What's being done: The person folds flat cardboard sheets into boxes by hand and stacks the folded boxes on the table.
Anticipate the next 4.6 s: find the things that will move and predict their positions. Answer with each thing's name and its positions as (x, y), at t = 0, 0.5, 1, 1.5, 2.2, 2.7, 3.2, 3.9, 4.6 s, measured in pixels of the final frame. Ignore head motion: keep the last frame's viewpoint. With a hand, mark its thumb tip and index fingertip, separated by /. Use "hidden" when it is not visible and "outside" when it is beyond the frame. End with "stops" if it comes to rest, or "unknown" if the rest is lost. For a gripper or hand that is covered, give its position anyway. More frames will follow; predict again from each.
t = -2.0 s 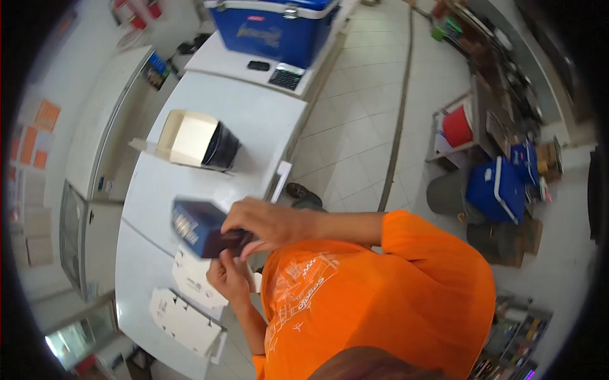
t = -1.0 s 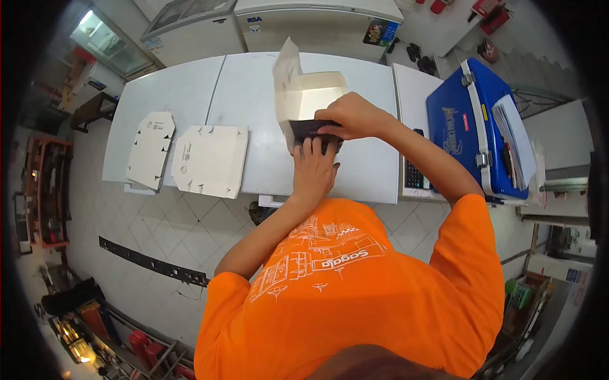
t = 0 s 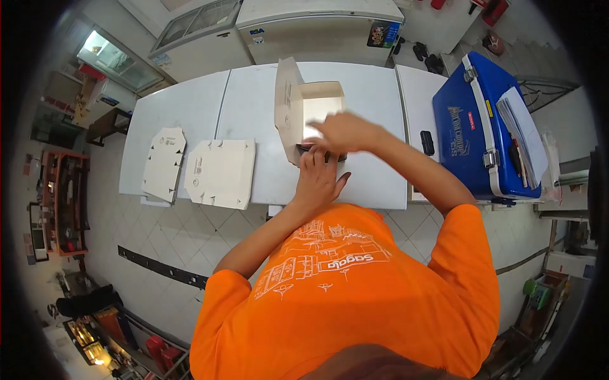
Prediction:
blue and orange cardboard box: (312, 109) (321, 115) (323, 119) (307, 99) stops
blue and orange cardboard box: (222, 173) (222, 173) (222, 173) (222, 173) (214, 171) (210, 170) (168, 155) (151, 155) (175, 201)
left hand: (346, 175)/(335, 148) (346, 147)/(346, 146) (356, 149)/(353, 138) (251, 174)/(240, 166) (257, 163)/(245, 147) (238, 152)/(236, 148) (146, 155)/(162, 145) (159, 166)/(167, 157) (180, 209)/(189, 210)
right hand: (308, 143)/(313, 126) (319, 88)/(311, 84) (322, 88)/(317, 81) (383, 164)/(386, 154) (239, 208)/(230, 197) (229, 200)/(223, 189) (185, 173)/(172, 165) (186, 175)/(164, 165) (182, 197)/(179, 193)

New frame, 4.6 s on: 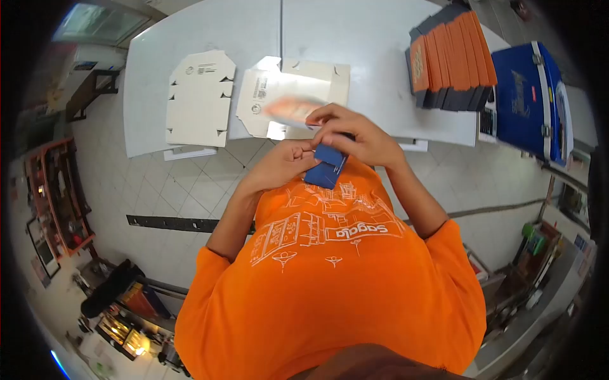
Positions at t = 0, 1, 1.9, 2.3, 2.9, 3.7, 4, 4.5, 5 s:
blue and orange cardboard box: (319, 147) (348, 154) (335, 142) (398, 101) (322, 113) (336, 120) (344, 151) (343, 158) (352, 153)
left hand: (322, 158)/(330, 157) (353, 173)/(349, 147) (336, 167)/(332, 128) (310, 163)/(282, 106) (252, 135)/(277, 103) (313, 151)/(321, 137) (321, 158)/(321, 155) (338, 164)/(336, 166) (351, 155)/(355, 151)
right hand: (330, 141)/(318, 134) (361, 161)/(353, 155) (341, 180)/(336, 154) (402, 153)/(442, 132) (332, 182)/(375, 142) (367, 159)/(361, 157) (363, 165)/(367, 157) (357, 153)/(358, 141) (343, 150)/(336, 136)

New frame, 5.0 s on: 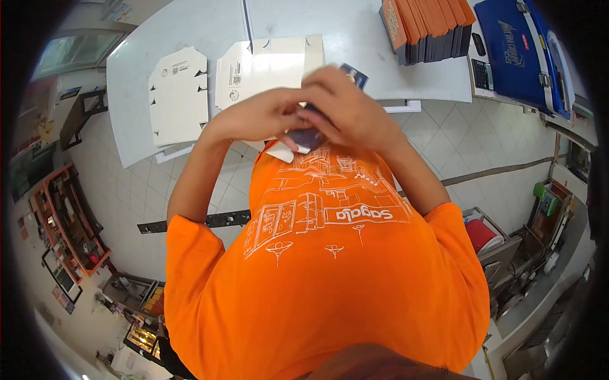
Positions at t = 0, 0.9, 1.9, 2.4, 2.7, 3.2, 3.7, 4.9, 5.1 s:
blue and orange cardboard box: (319, 116) (283, 57) hidden (480, 17) (480, 15) (472, 11) (479, 14) outside outside
blue and orange cardboard box: (269, 70) (269, 70) (269, 70) (269, 70) (269, 70) (269, 70) (269, 70) (266, 66) (255, 68)
left hand: (317, 119)/(325, 115) (281, 50)/(297, 56) (518, 106)/(522, 84) (463, 72)/(463, 47) (464, 74)/(461, 50) (466, 72)/(465, 47) (482, 66)/(484, 38) (321, 74)/(305, 60) (313, 69)/(304, 61)
right hand: (307, 114)/(293, 100) (331, 88)/(315, 49) (529, 46)/(530, 37) (458, 38)/(452, 27) (462, 41)/(453, 32) (447, 40)/(437, 30) outside (453, 83)/(450, 73) (410, 89)/(405, 79)

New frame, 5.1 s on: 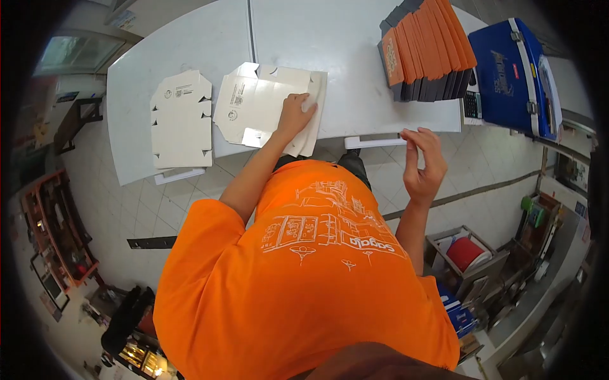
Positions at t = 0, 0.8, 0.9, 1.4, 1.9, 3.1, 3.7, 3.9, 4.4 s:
blue and orange cardboard box: (267, 107) (239, 155) (207, 160) (244, 146) (270, 149) (284, 167) (276, 143) (299, 164) (282, 188)
pile of flat cardboard sheets: (276, 112) (251, 137) stops
left hand: (315, 104)/(307, 95) (252, 131)/(260, 117) (257, 128)/(264, 114) (267, 115)/(284, 98) (294, 150)/(298, 138) (288, 160)/(289, 125) (275, 151)/(285, 151) (283, 159)/(287, 154) (301, 180)/(306, 180)
right hand: (410, 140)/(407, 132) (303, 172)/(273, 167) (309, 146)/(289, 134) (314, 133)/(297, 110) (321, 105)/(308, 91) (303, 183)/(307, 149) (348, 140)/(351, 117) (333, 159)/(330, 153) (314, 170)/(313, 160)

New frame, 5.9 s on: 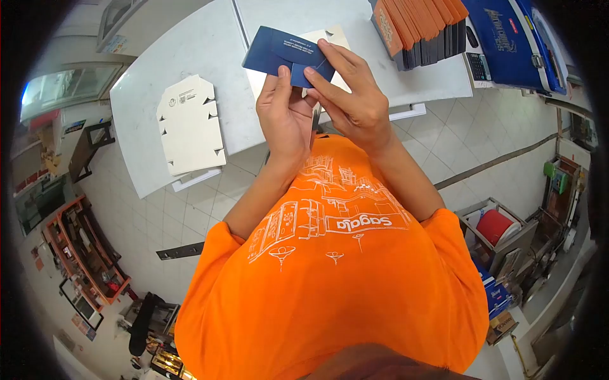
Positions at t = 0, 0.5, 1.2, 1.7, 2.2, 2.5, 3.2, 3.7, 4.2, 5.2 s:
blue and orange cardboard box: (290, 65) (304, 66) (318, 12) hidden (460, 11) (460, 9) (456, 7) (442, 8) outside outside
blue and orange cardboard box: (319, 47) (319, 47) (319, 47) (319, 47) (319, 47) (319, 47) (319, 47) (319, 47) (343, 48) (296, 54)
left hand: (277, 67)/(293, 60) (286, 58)/(303, 53) (320, 75)/(322, 71) (530, 118)/(540, 99) (458, 63)/(457, 39) (452, 57)/(452, 36) (457, 59)/(459, 37) (470, 62)/(466, 31) (361, 69)/(344, 62) (354, 68)/(334, 61)
right hand: (312, 96)/(308, 72) (317, 103)/(320, 75) (353, 92)/(369, 64) (525, 19)/(529, 18) (455, 32)/(453, 20) (449, 27)/(442, 18) (451, 46)/(438, 33) outside (505, 49)/(514, 34) (414, 90)/(407, 75)

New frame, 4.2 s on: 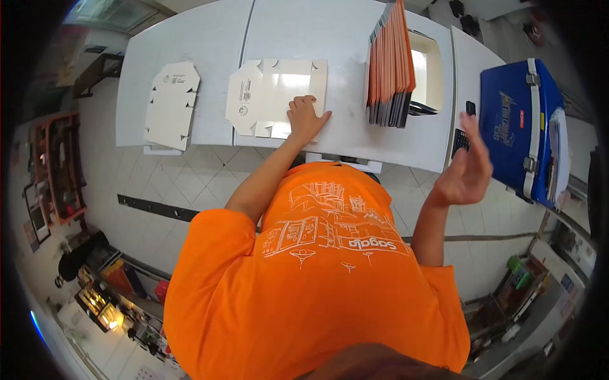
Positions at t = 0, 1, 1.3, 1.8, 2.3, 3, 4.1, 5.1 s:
blue and orange cardboard box: (276, 98) (275, 96) (275, 96) (276, 96) (273, 100) (221, 109) (263, 178) (267, 146)
left hand: (326, 112)/(312, 99) (321, 108)/(307, 95) (323, 105)/(307, 84) (329, 89)/(309, 70) (291, 76)/(293, 72) (207, 113)/(214, 100) (252, 207)/(258, 203) (257, 182)/(270, 160)
right hand: (458, 144)/(476, 130) (300, 162)/(286, 149) (311, 165)/(298, 153) (328, 161)/(320, 148) (318, 126)/(321, 97) (229, 140)/(234, 116) (252, 191)/(240, 174) (250, 193)/(258, 164)

